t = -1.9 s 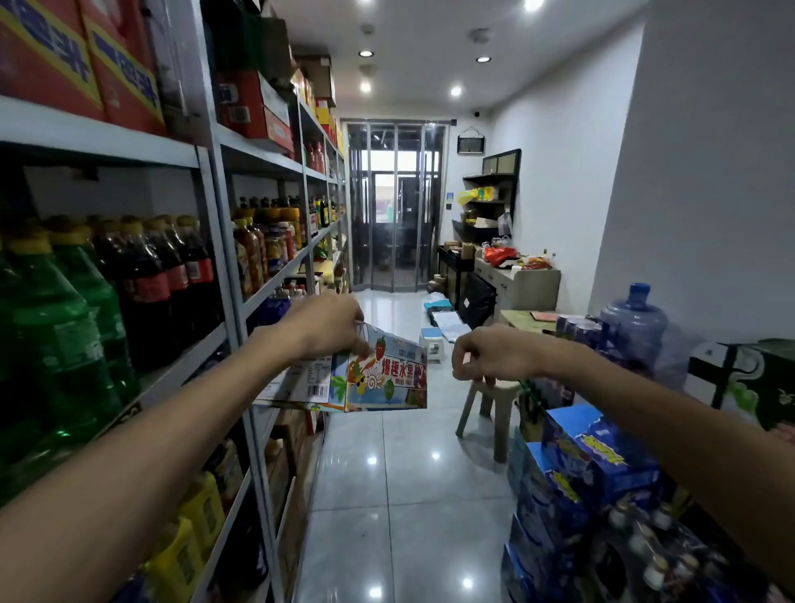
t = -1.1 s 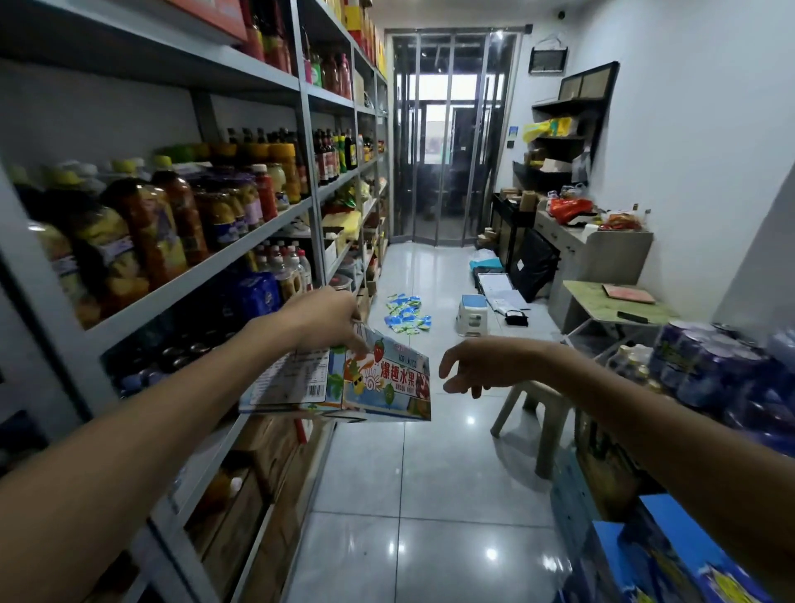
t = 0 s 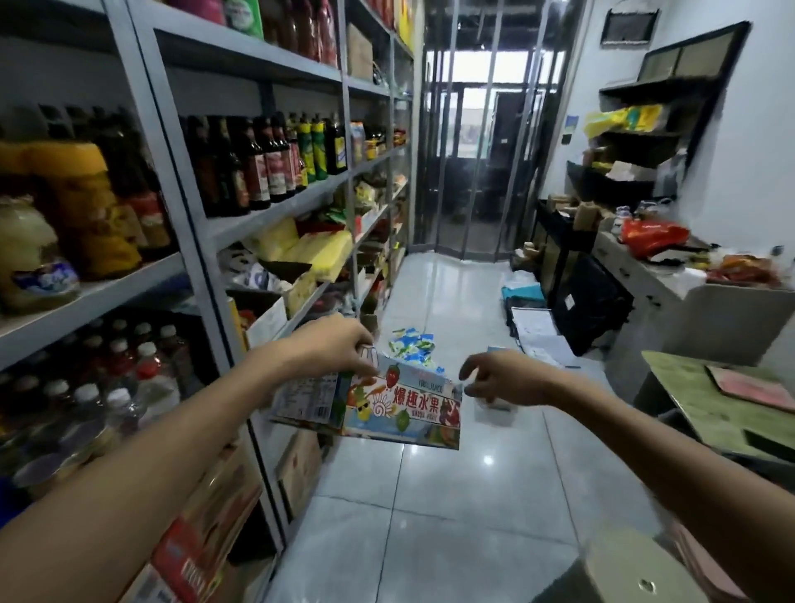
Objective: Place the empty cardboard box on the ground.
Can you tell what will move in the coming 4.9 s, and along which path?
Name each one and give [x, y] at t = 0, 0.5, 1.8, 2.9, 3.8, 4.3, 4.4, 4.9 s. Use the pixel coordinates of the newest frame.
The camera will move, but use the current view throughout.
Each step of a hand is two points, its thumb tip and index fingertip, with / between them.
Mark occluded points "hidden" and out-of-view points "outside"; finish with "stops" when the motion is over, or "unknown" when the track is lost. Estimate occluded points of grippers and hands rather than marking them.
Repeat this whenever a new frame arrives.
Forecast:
open printed cardboard box: [373, 400] [414, 294] [423, 227] [397, 277] [382, 364] [387, 363] [385, 368] [379, 389]
left hand: [386, 367]/[373, 358] [415, 263]/[408, 261] [407, 225]/[405, 225] [400, 279]/[396, 281] [392, 373]/[387, 373] [397, 370]/[394, 371] [398, 375]/[395, 377] [393, 398]/[391, 402]
right hand: [462, 388]/[456, 377] [457, 282]/[454, 270] [441, 210]/[439, 210] [408, 263]/[406, 265] [389, 345]/[386, 345] [391, 340]/[391, 343] [393, 346]/[393, 349] [395, 383]/[384, 383]

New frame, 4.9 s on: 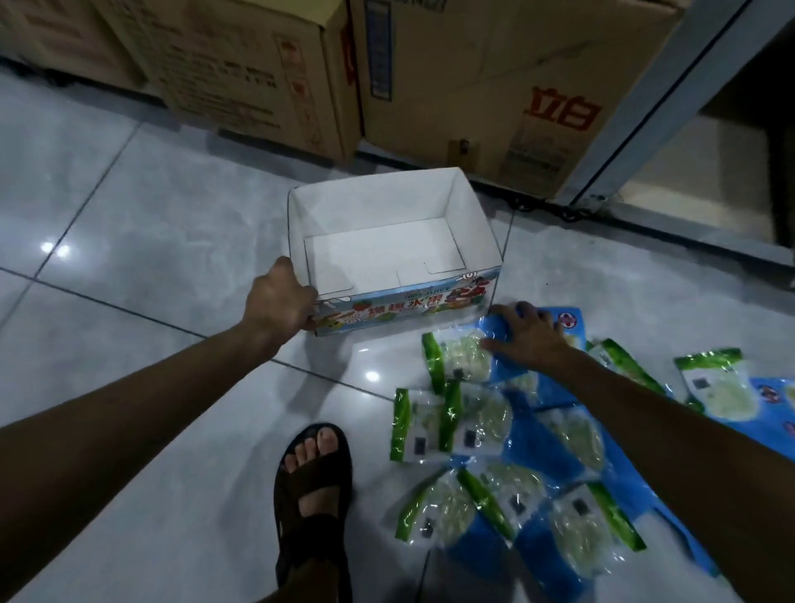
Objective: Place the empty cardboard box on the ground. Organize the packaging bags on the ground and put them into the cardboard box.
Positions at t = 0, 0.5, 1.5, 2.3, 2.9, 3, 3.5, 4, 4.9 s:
open printed cardboard box: [393, 251] [455, 245] [600, 285] stops
blue and green snack packet: [466, 354] [473, 405] [485, 415] [483, 409] [454, 370] [446, 364] [447, 372] [458, 366] [604, 372]
blue and green snack packet: hidden hidden hidden hidden [527, 436] [524, 432] [514, 436] [544, 431] outside
left hand: [306, 290]/[295, 282] [355, 278]/[353, 263] [471, 279]/[458, 241] [467, 432]/[468, 358] [446, 371]/[436, 342] [440, 362]/[437, 323] [434, 372]/[450, 368] [437, 366]/[453, 376] [632, 412]/[595, 404]
right hand: [482, 343]/[492, 308] [518, 359]/[520, 339] [585, 341]/[585, 331] [518, 481]/[527, 459] [560, 406]/[560, 403] [553, 404]/[557, 396] [564, 412]/[567, 391] [572, 402]/[575, 398] outside/[723, 374]

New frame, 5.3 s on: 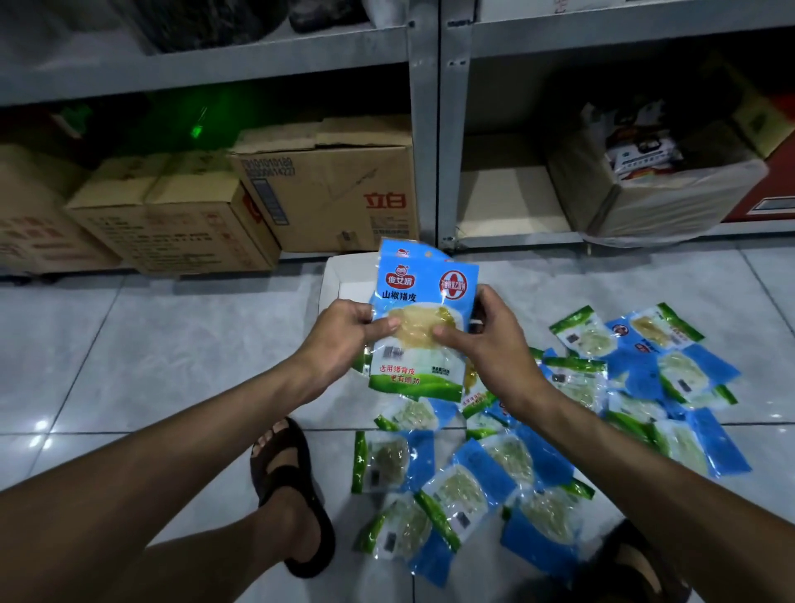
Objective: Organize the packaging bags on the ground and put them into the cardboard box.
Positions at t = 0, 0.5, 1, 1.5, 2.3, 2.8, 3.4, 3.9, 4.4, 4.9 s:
blue and green snack packet: [366, 351] [342, 280] [332, 287] [338, 298] [347, 288] [344, 284] [359, 299] [358, 311] [356, 301] [356, 301]
blue and green snack packet: [421, 321] [435, 277] [399, 284] [397, 305] [412, 304] stops
left hand: [398, 320]/[402, 327] [337, 288]/[341, 286] [332, 299]/[331, 291] [337, 307]/[338, 301] [342, 297]/[342, 290] [345, 277]/[351, 271] [332, 316]/[324, 292] [335, 322]/[325, 304] [393, 416]/[402, 389] [392, 458]/[397, 429]
right hand: [432, 330]/[446, 299] [449, 274]/[476, 226] [405, 282]/[398, 263] [409, 299]/[405, 277] [360, 288]/[364, 297] [352, 267]/[347, 277] [365, 302]/[361, 283] [371, 321]/[364, 296] [446, 383]/[439, 376] [465, 476]/[445, 449]

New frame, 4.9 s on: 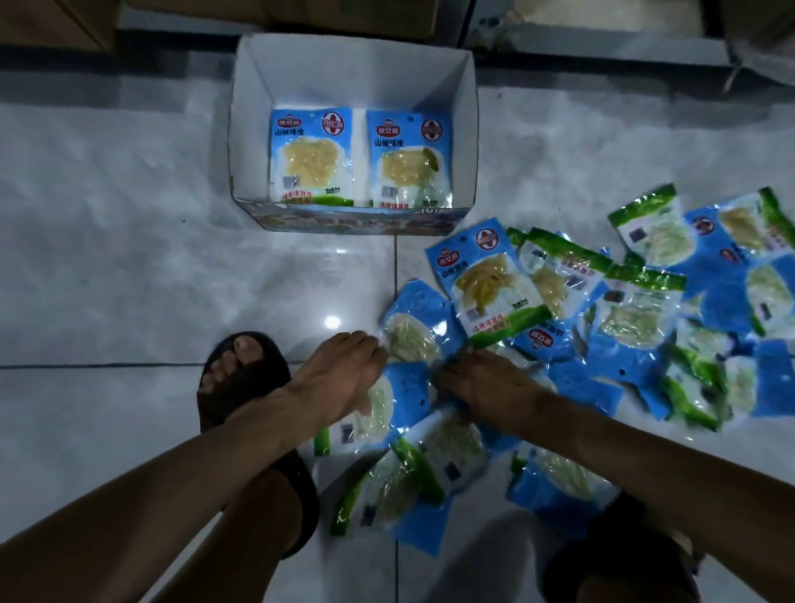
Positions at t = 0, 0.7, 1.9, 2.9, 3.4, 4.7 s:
blue and green snack packet: [376, 408] [402, 354] [392, 134] [294, 234] [252, 181] [269, 159]
blue and green snack packet: [450, 445] [472, 342] [476, 228] [330, 79] [403, 145] [418, 140]
left hand: [370, 403]/[376, 359] [406, 341]/[380, 304] [355, 179]/[388, 154] [313, 132]/[305, 159] [264, 159]/[246, 148] [268, 156]/[238, 128]
right hand: [473, 428]/[446, 392] [488, 311]/[484, 298] [503, 188]/[485, 181] [402, 1]/[366, 62] [414, 126]/[419, 105] [287, 141]/[285, 133]

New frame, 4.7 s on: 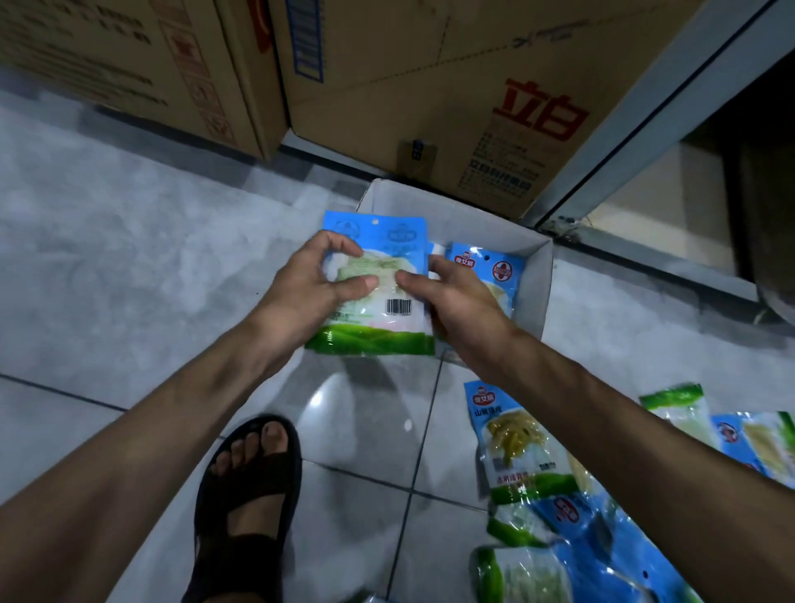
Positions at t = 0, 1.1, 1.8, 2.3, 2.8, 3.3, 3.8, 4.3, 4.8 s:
blue and green snack packet: [376, 285] [397, 258] [391, 269] [388, 272] [395, 257] stops
blue and green snack packet: outside outside outside outside outside outside [489, 532] [491, 349] [488, 313]
blue and green snack packet: [547, 576] [547, 576] [547, 576] [547, 576] [547, 576] [530, 593] [560, 524] [520, 447] [561, 480]
blue snack packet with yellow contents: [519, 441] [519, 441] [519, 441] [519, 441] [519, 441] [519, 441] [519, 441] [519, 441] [544, 413]
left hand: [376, 281]/[357, 252] [385, 256]/[390, 243] [352, 298]/[342, 258] [353, 305]/[344, 260] [478, 504]/[479, 470] outside [450, 501]/[465, 471] [456, 334]/[455, 282] [442, 308]/[475, 314]
right hand: [397, 275]/[392, 265] [416, 256]/[427, 239] [402, 282]/[423, 254] [405, 284]/[414, 249] [567, 472]/[547, 460] [535, 585]/[521, 532] [556, 511]/[555, 492] [514, 415]/[529, 413] [581, 450]/[606, 456]

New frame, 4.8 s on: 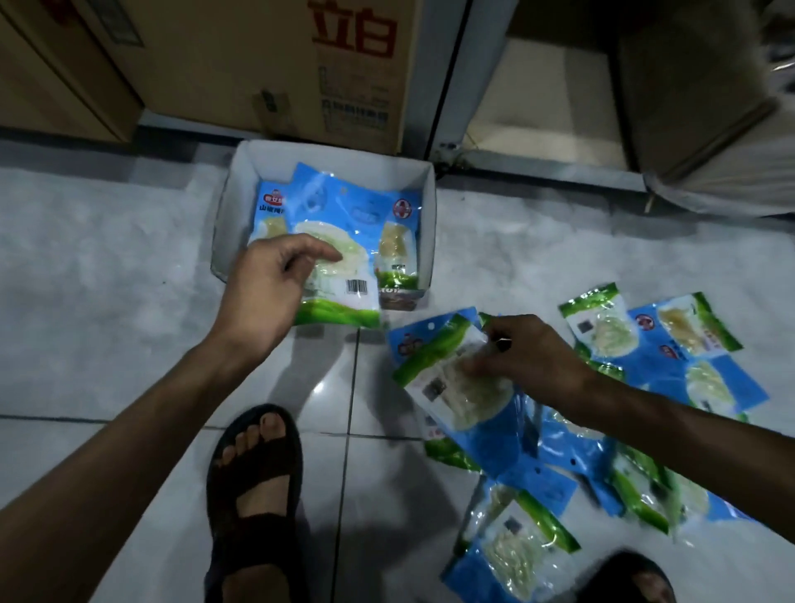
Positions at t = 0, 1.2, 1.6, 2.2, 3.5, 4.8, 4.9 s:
blue and green snack packet: [333, 246] [298, 269] [264, 282] [253, 282] [238, 232] [278, 233] [278, 235]
blue and green snack packet: [462, 392] [329, 253] [322, 252] [313, 248] [376, 239] [373, 230] [373, 230]
left hand: [308, 254]/[338, 252] [284, 248]/[300, 255] [279, 225]/[302, 237] [293, 235]/[301, 233] [244, 249]/[243, 230] [233, 262]/[229, 237] [235, 266]/[230, 235]
right hand: [465, 359]/[488, 359] [367, 262]/[362, 258] [368, 288]/[355, 286] [329, 264]/[322, 203] [367, 270]/[351, 217] [308, 247]/[287, 233] [311, 247]/[283, 239]

